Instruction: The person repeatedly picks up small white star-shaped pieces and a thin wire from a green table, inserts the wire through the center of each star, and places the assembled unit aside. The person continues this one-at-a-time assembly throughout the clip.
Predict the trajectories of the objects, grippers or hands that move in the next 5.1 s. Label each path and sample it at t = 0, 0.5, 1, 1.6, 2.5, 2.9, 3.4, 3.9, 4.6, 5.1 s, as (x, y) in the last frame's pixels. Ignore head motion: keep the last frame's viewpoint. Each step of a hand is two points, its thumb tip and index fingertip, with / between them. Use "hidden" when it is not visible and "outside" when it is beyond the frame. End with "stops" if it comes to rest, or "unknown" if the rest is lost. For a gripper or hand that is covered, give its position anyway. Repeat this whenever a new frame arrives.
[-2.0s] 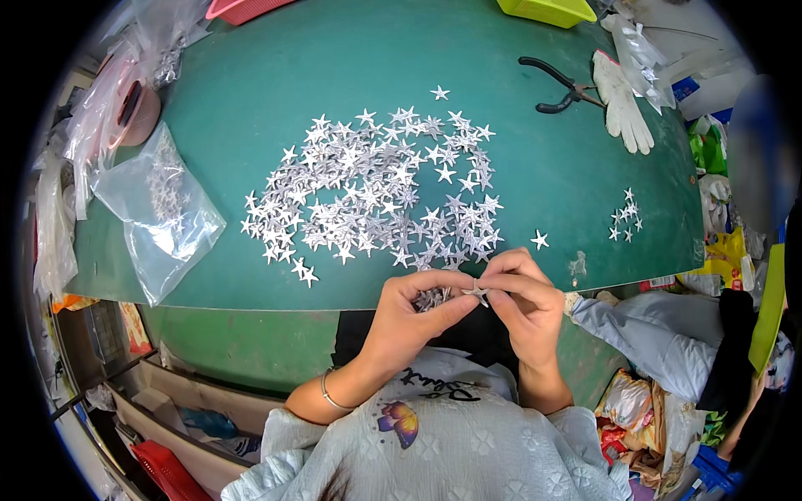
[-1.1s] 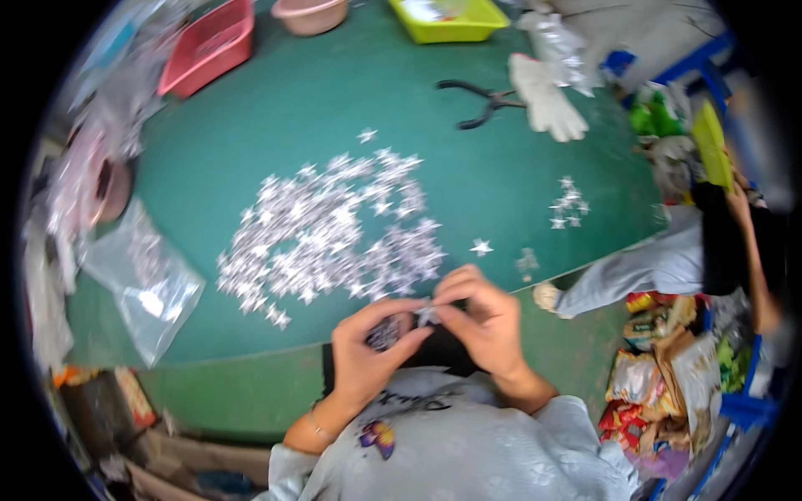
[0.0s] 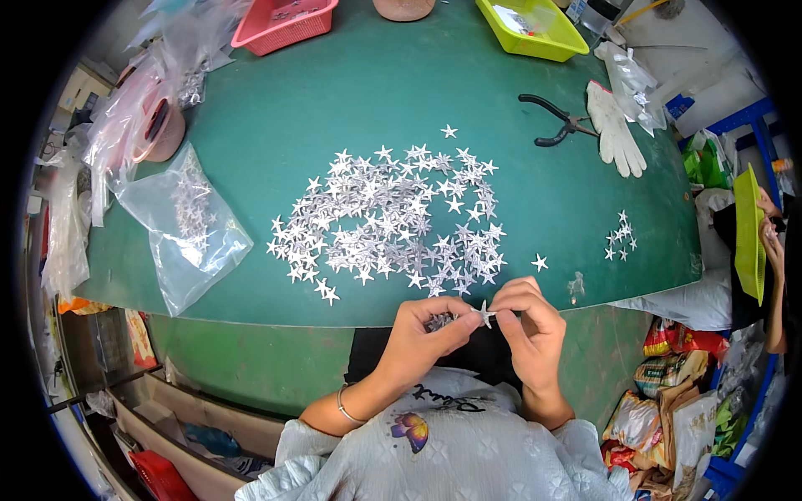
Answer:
bunch of small white stars: (440, 322) (446, 344) (432, 327) (434, 310) (441, 322) (440, 321) (434, 313) (433, 315) (433, 307) (434, 315)
small white star: (484, 314) (458, 322) hidden hidden hidden hidden hidden hidden hidden hidden
small white star: (496, 230) (496, 230) (499, 236) (479, 294) (489, 313) (484, 313) (474, 306) hidden hidden hidden
small white star: hidden hidden hidden hidden hidden hidden hidden (507, 240) (482, 295) (478, 301)
left hand: (473, 316)/(477, 323) (455, 319)/(464, 343) (433, 289)/(443, 319) (469, 314)/(473, 290) (475, 330)/(482, 309) (474, 326)/(476, 313) (464, 312)/(467, 310) (436, 295)/(452, 290) (458, 305)/(467, 283) (466, 317)/(467, 294)
right hand: (494, 312)/(496, 311) (516, 258)/(519, 246) (508, 242)/(511, 239) (490, 309)/(491, 293) (493, 312)/(504, 304) (492, 311)/(494, 310) (485, 304)/(487, 300) (511, 248)/(516, 241) (487, 296)/(489, 290) (485, 306)/(488, 296)

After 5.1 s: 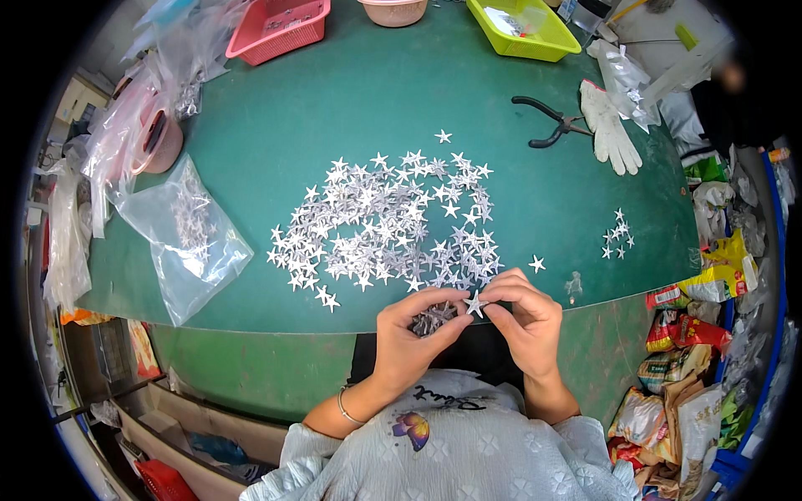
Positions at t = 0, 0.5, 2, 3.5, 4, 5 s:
bunch of small white stars: (432, 319) (431, 315) (434, 314) (445, 314) (414, 324) (384, 314)
small white star: (475, 304) (477, 307) (544, 241) (554, 236) stops
left hand: (464, 320)/(464, 298) (461, 314)/(469, 303) (460, 302)/(471, 304) (426, 277)/(457, 307) (418, 290)/(427, 316) (406, 307)/(414, 314)
right hand: (482, 309)/(484, 298) (482, 311)/(483, 298) (554, 240)/(551, 237) (511, 261)/(514, 237) (457, 268)/(453, 243) (432, 224)/(435, 212)

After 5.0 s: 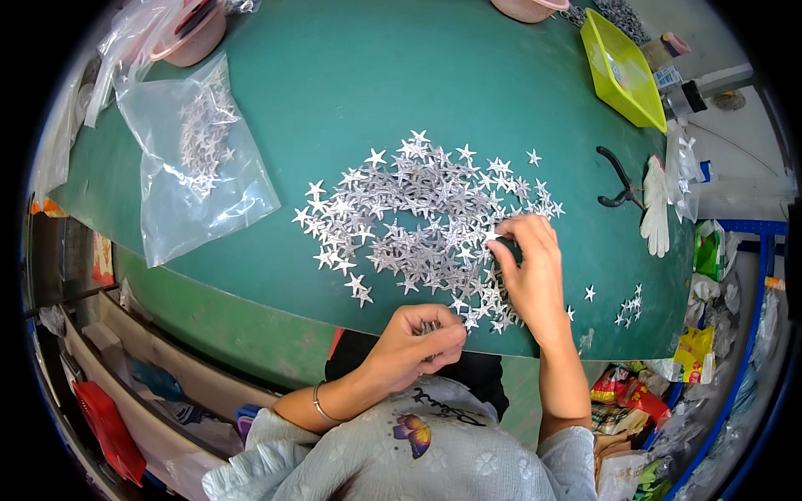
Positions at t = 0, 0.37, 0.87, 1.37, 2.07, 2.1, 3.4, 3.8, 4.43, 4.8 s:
bunch of small white stars: (427, 329) (420, 327) (414, 335) (418, 344) (420, 342) (421, 342) (450, 362) (480, 336) (484, 340) (483, 343)
small white star: (589, 293) (589, 293) (589, 293) (589, 293) (589, 293) (589, 293) (566, 309) (523, 342) (523, 347) (521, 350)
small white star: (491, 234) (485, 293) (464, 324) (471, 337) (466, 331) (467, 335) hidden hidden hidden hidden
left hand: (456, 330)/(460, 338) (458, 333)/(463, 310) (455, 338)/(458, 310) (458, 351)/(463, 331) (455, 339)/(460, 341) (455, 339)/(460, 341) (465, 331)/(465, 350) (512, 341)/(518, 335) (516, 345)/(519, 345) (515, 348)/(517, 347)
right hand: (496, 244)/(506, 235) (490, 292)/(495, 281) (475, 331)/(474, 316) (480, 338)/(477, 329) (478, 336)/(474, 328) (477, 337)/(474, 329) (575, 315)/(582, 306) (532, 348)/(539, 337) (541, 347)/(531, 347) (538, 350)/(534, 347)

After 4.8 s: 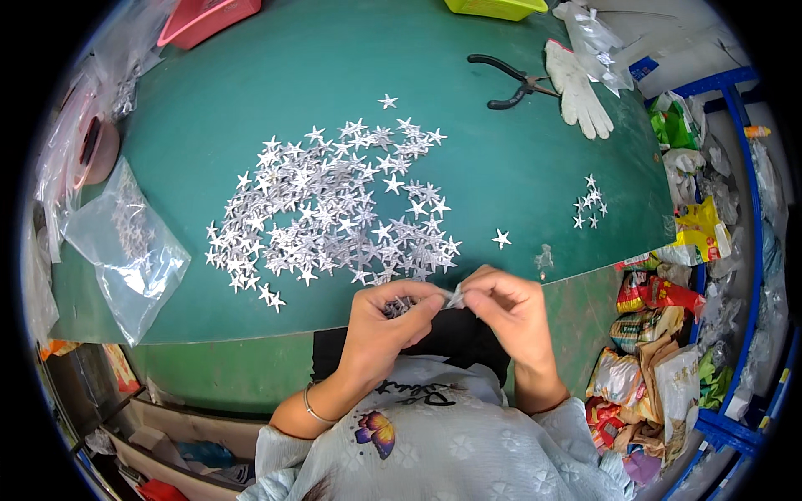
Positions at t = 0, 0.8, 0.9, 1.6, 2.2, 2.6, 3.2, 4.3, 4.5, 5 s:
bunch of small white stars: (397, 306) (398, 305) (396, 303) (421, 317) (422, 313) (416, 314) (387, 311) (397, 328) (398, 340) (398, 340)
small white star: (455, 298) (542, 212) stops
small white star: (501, 238) (500, 238) (496, 250) (477, 311) (475, 310) (468, 298) hidden hidden hidden hidden
left hand: (436, 299)/(441, 297) (434, 299)/(439, 295) (434, 297)/(439, 290) (460, 317)/(462, 311) (459, 315)/(465, 312) (454, 311)/(456, 303) (424, 302)/(427, 299) (441, 319)/(444, 306) (439, 327)/(448, 311) (439, 327)/(445, 314)
right hand: (472, 292)/(467, 290) (507, 249)/(514, 241) (502, 259)/(511, 253) (484, 301)/(479, 297) (484, 300)/(475, 302) (475, 302)/(474, 295) (467, 257)/(467, 239) (458, 310)/(466, 297) (458, 315)/(468, 302) (457, 320)/(464, 307)

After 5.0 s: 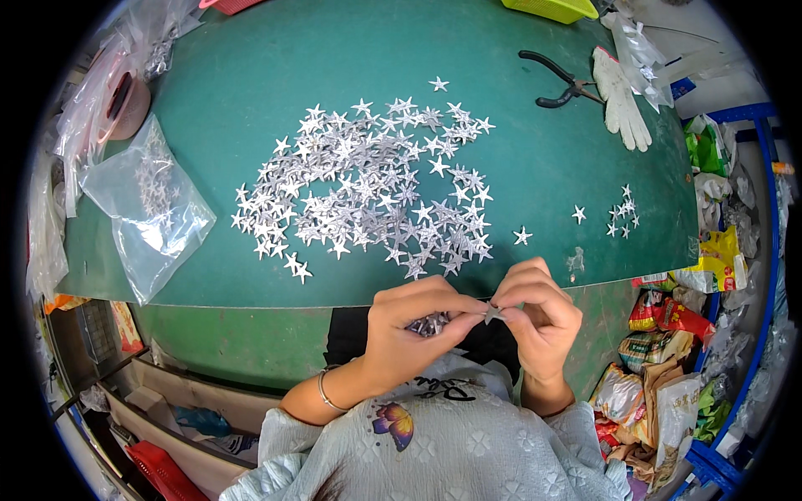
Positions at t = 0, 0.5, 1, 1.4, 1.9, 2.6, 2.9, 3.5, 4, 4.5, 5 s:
bunch of small white stars: (429, 324) (438, 305) (434, 298) (466, 292) (474, 290) (468, 294) (456, 281) (457, 300) (429, 290) hidden hidden
small white star: (579, 214) (579, 214) (579, 214) (579, 214) (579, 214) (579, 214) (579, 214) (579, 214) (574, 218) (564, 196) (539, 153)
small white star: (491, 313) (485, 298) (478, 293) (504, 284) (540, 254) (532, 263) (492, 280) hidden hidden hidden hidden
small white star: (523, 235) (523, 235) (523, 235) (523, 235) (523, 235) (523, 235) (523, 235) (559, 229) (574, 218) (563, 197) (537, 154)
left hand: (471, 315)/(480, 303) (475, 308)/(482, 307) (472, 297)/(476, 295) (500, 290)/(500, 290) (505, 290)/(508, 284) (506, 295)/(507, 280) (486, 273)/(479, 286) (464, 272)/(475, 282) (447, 267)/(453, 276) (420, 240)/(435, 241) (389, 221)/(403, 227)
right hand: (491, 310)/(500, 298) (487, 299)/(495, 295) (519, 286)/(520, 273) (533, 286)/(537, 279) (552, 260)/(560, 251) (536, 273)/(544, 262) (514, 280)/(518, 267) (558, 234)/(567, 220) (573, 223)/(583, 220) (565, 203)/(571, 199) (539, 155)/(543, 153)

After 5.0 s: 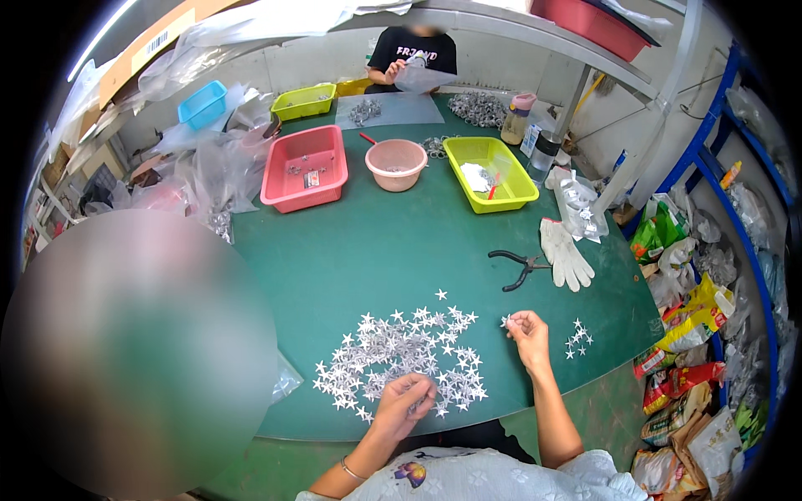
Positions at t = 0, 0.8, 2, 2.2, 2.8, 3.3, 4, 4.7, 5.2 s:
bunch of small white stars: hidden hidden hidden hidden hidden (445, 396) (441, 411) (457, 425) (469, 435)
small white star: hidden hidden hidden hidden (474, 353) (474, 384) (479, 404) (497, 414) (505, 418)
left hand: (423, 381)/(431, 384) (423, 382)/(422, 355) (470, 334)/(461, 341) (471, 335)/(463, 345) (448, 379)/(452, 381) (467, 393)/(467, 382) (466, 413)/(474, 401) (482, 418)/(487, 411) (492, 419)/(495, 413)
right hand: (508, 322)/(510, 319) (502, 323)/(507, 321) (419, 333)/(428, 333) (416, 336)/(421, 338) (480, 353)/(481, 346) (482, 383)/(477, 377) (482, 408)/(483, 396) (493, 421)/(500, 410) (497, 425)/(506, 411)

